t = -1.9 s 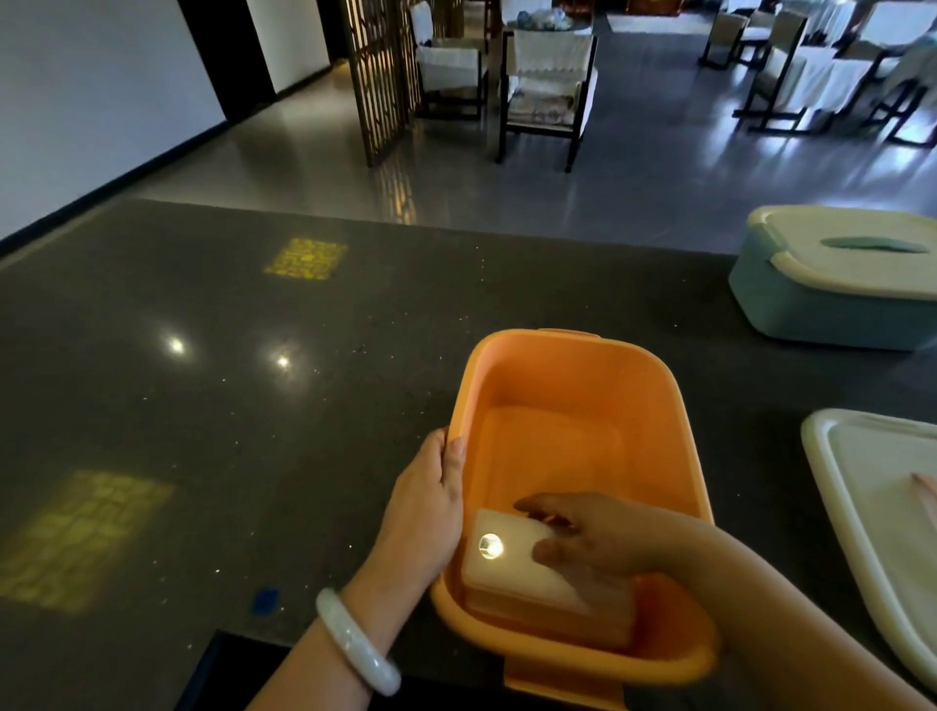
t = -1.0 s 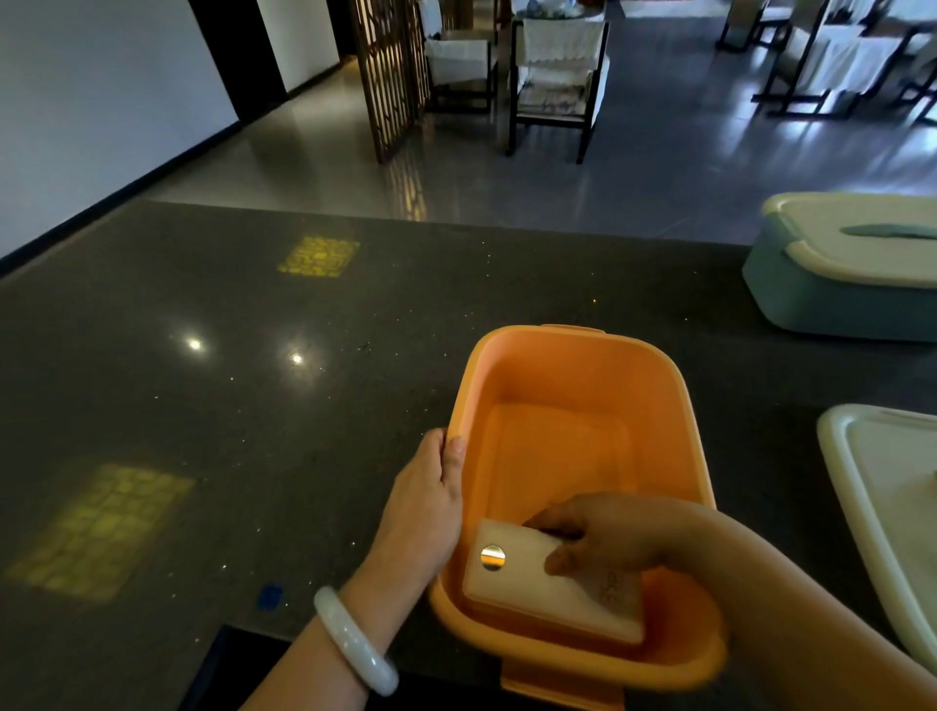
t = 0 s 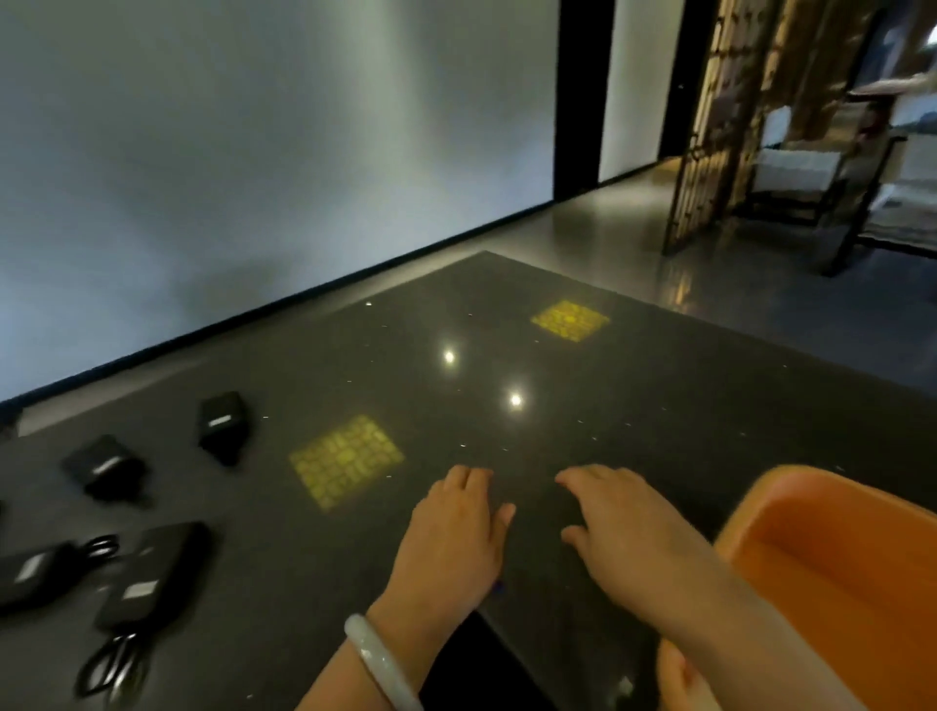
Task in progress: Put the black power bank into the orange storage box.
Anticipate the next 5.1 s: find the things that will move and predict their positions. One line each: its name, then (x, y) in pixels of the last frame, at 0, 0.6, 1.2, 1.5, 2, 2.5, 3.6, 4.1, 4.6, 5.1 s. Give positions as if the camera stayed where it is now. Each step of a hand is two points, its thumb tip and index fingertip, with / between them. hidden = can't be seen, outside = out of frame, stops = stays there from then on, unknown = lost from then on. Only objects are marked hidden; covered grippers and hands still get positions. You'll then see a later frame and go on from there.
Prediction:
black power bank: (154, 576) (154, 576) (144, 566) (141, 568) (136, 566) (170, 573) (847, 569) (772, 635) (761, 642) (755, 645)
black power bank: (26, 575) (26, 575) (15, 580) (21, 585) (25, 589) (28, 591) (689, 533) (694, 564) (692, 563) (684, 564)
left hand: (513, 494)/(497, 463) (114, 594)/(80, 564) (56, 573)/outside (48, 592)/(29, 542) (18, 566)/outside (52, 581)/(8, 545) (744, 584)/(725, 464) (745, 612)/(711, 485) (742, 613)/(709, 486) (732, 605)/(697, 483)
right hand: (548, 520)/(538, 457) (193, 551)/(213, 510) (89, 606)/(148, 504) (95, 594)/(138, 502) (82, 596)/(155, 499) (128, 607)/(190, 535) (805, 598)/(846, 527) (763, 669)/(761, 609) (763, 677)/(747, 593) (757, 678)/(746, 592)

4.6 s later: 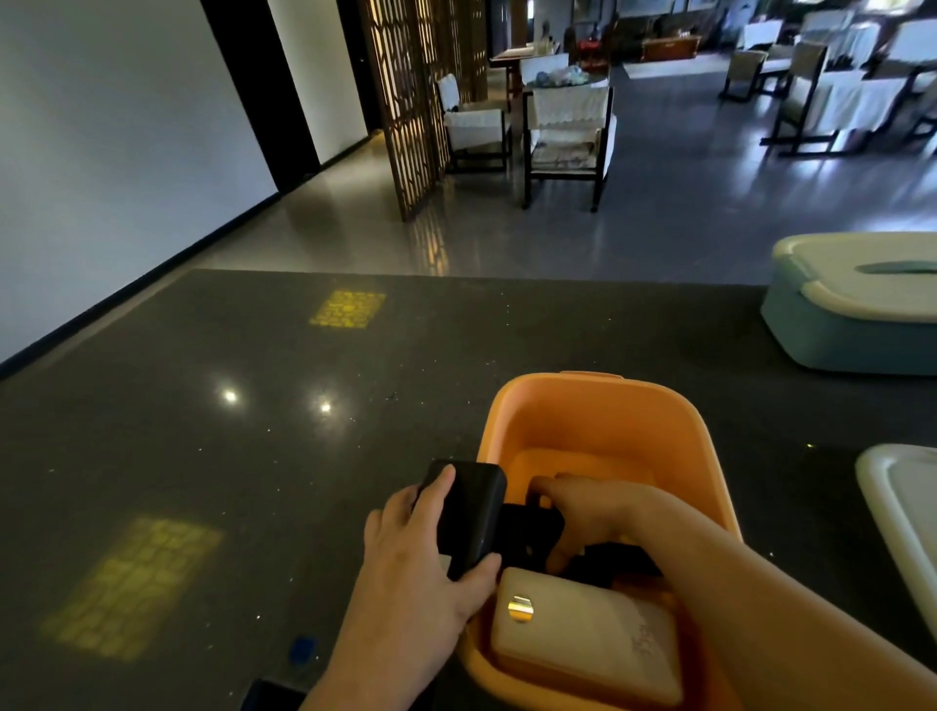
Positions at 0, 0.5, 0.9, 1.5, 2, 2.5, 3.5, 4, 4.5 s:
black power bank: (542, 537) (539, 542) (552, 558) stops
black power bank: (461, 516) (457, 522) (476, 483) (553, 449) (544, 466) (541, 522) (540, 530) stops
left hand: (500, 542)/(444, 442) (491, 540)/(434, 444) (521, 501)/(452, 406) (522, 426)/(516, 411) (481, 458)/(480, 439) (482, 470)/(481, 446) (483, 474)/(475, 448) (485, 473)/(481, 446) (349, 499)/(331, 456)
right hand: (549, 566)/(523, 501) (545, 570)/(523, 501) (522, 446)/(508, 462) (544, 436)/(533, 398) (547, 506)/(535, 434) (547, 540)/(522, 487) (553, 535)/(523, 489) (553, 536)/(523, 490) (434, 458)/(408, 418)

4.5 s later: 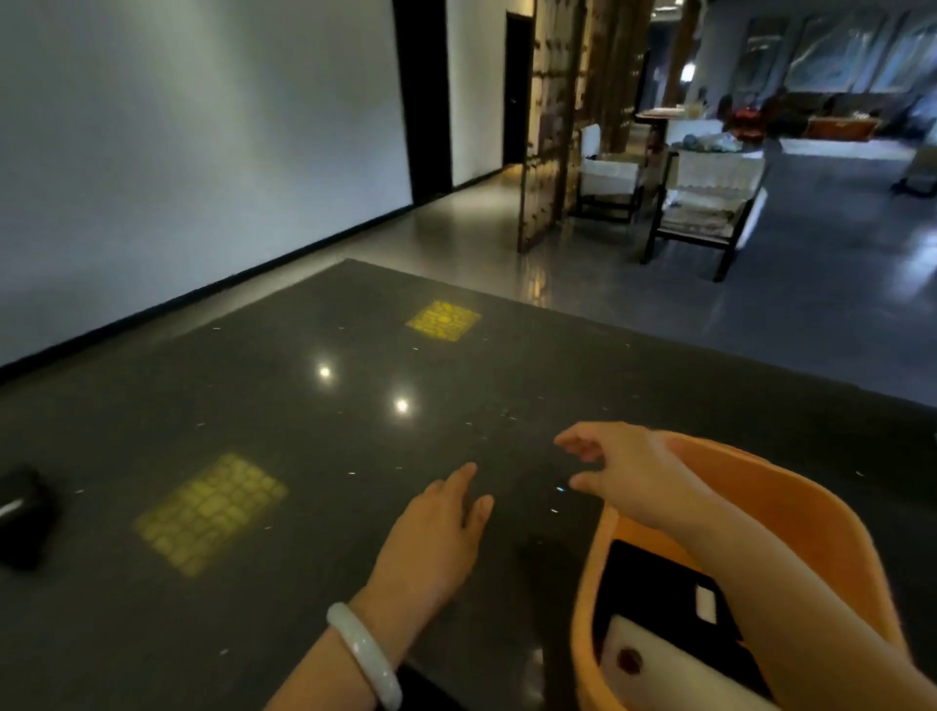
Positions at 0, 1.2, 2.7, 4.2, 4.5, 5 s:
black power bank: (18, 510) (18, 510) (6, 536) (717, 493) (699, 503) (675, 528)
black power bank: hidden outside outside (608, 488) (638, 505) (636, 502)
left hand: (490, 494)/(475, 451) outside outside (649, 516)/(616, 429) (669, 527)/(623, 440) (664, 523)/(619, 437)
right hand: (571, 481)/(552, 437) outside outside (711, 540)/(745, 443) (717, 548)/(707, 463) (699, 536)/(670, 507)

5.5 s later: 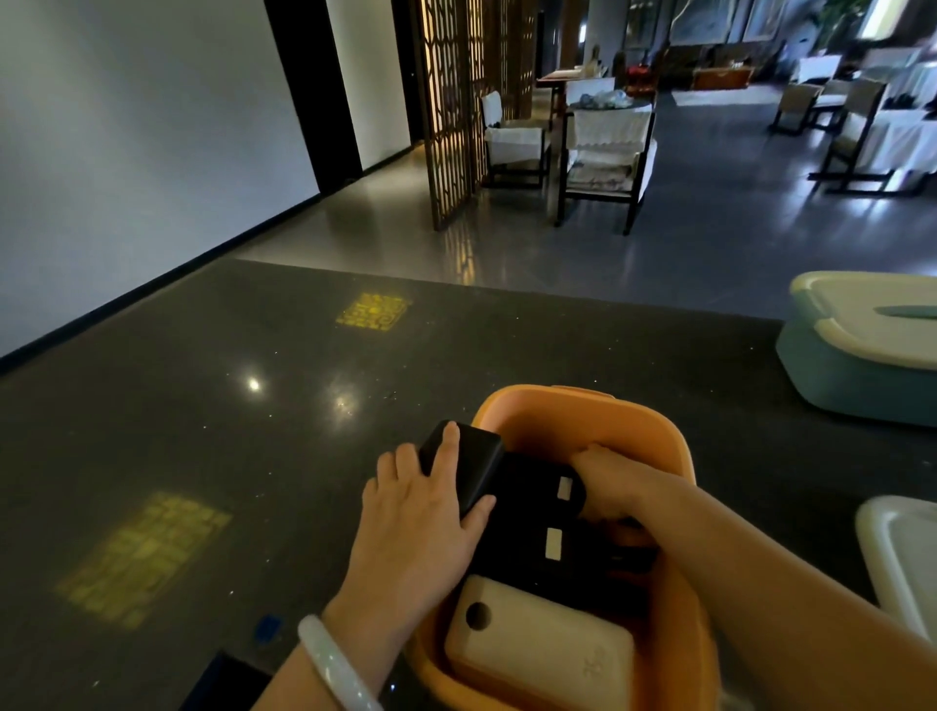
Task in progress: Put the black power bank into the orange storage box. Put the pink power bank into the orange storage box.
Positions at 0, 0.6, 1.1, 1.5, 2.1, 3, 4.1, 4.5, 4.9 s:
black power bank: (539, 485) (539, 494) (538, 492) (526, 506) stops
black power bank: (458, 465) (462, 466) (463, 466) (476, 452) (526, 454) (532, 468) stops
left hand: (496, 484)/(452, 403) (498, 485)/(455, 401) (496, 484)/(453, 403) (512, 466)/(461, 387) (513, 441)/(502, 407) (466, 456)/(476, 439) (466, 457)/(462, 437) stops
right hand: (582, 510)/(564, 485) (583, 518)/(567, 502) (584, 522)/(570, 500) (527, 436)/(517, 426) (532, 440)/(522, 401) (544, 499)/(532, 439) (546, 504)/(535, 463) (546, 505)/(536, 460) (535, 492)/(535, 463)

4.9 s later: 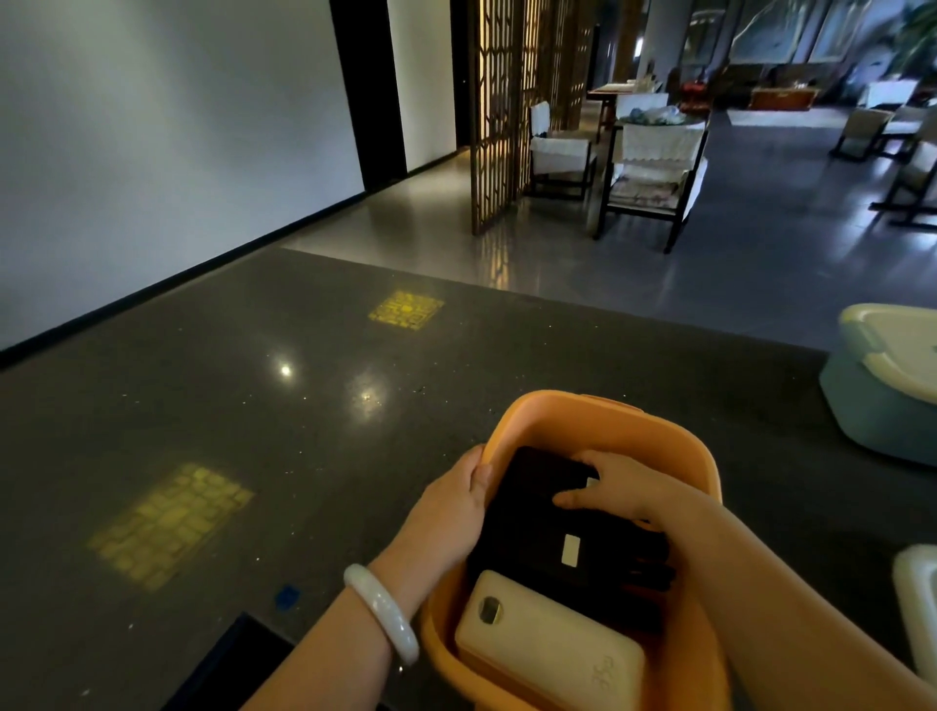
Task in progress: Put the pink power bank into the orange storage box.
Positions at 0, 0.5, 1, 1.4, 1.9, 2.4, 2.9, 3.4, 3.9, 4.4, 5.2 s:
black power bank: (553, 479) (481, 483) stops
pink power bank with sticker: hidden hidden outside outside outside outside outside outside outside (13, 451) (554, 481)
plain pale pink power bank: hidden hidden outside outside outside outside outside outside outside outside (443, 475)
left hand: (494, 453)/(491, 432) (350, 479)/(349, 449) outside outside outside outside unknown
right hand: (555, 497)/(556, 469) (432, 422)/(423, 395) (54, 552)/(28, 554) outside outside outside outside outside outside (21, 506)/(65, 385) (546, 533)/(573, 427)

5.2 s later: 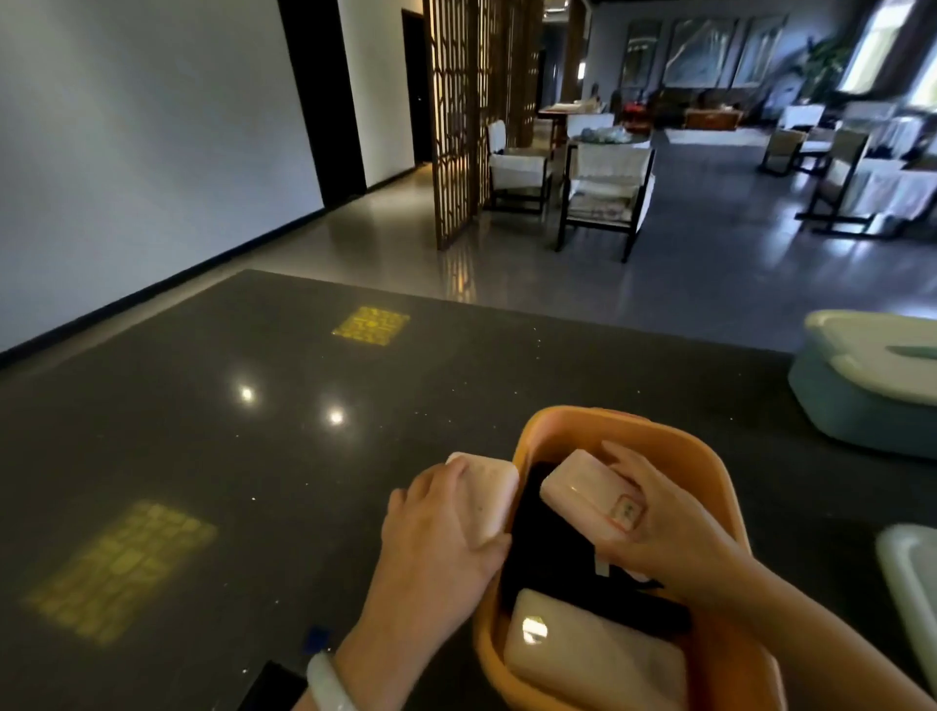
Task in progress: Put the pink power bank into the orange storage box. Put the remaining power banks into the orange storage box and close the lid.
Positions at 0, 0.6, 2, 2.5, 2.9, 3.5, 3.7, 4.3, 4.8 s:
pink power bank with sticker: (593, 497) (566, 540) (600, 544) stops
plain pale pink power bank: (480, 498) (489, 506) (569, 480) (586, 483) (601, 447) (572, 484) stops
left hand: (516, 525)/(468, 436) (522, 528)/(475, 446) (619, 506)/(559, 416) (575, 460)/(559, 431) (545, 471)/(516, 428) (524, 488)/(515, 450) stops
right hand: (586, 548)/(599, 442) (570, 594)/(557, 474) (588, 475)/(569, 472) (589, 490)/(593, 437) (601, 486)/(607, 394) (577, 510)/(561, 444) (578, 479)/(567, 442) (583, 474)/(565, 452) (581, 477)/(566, 454)

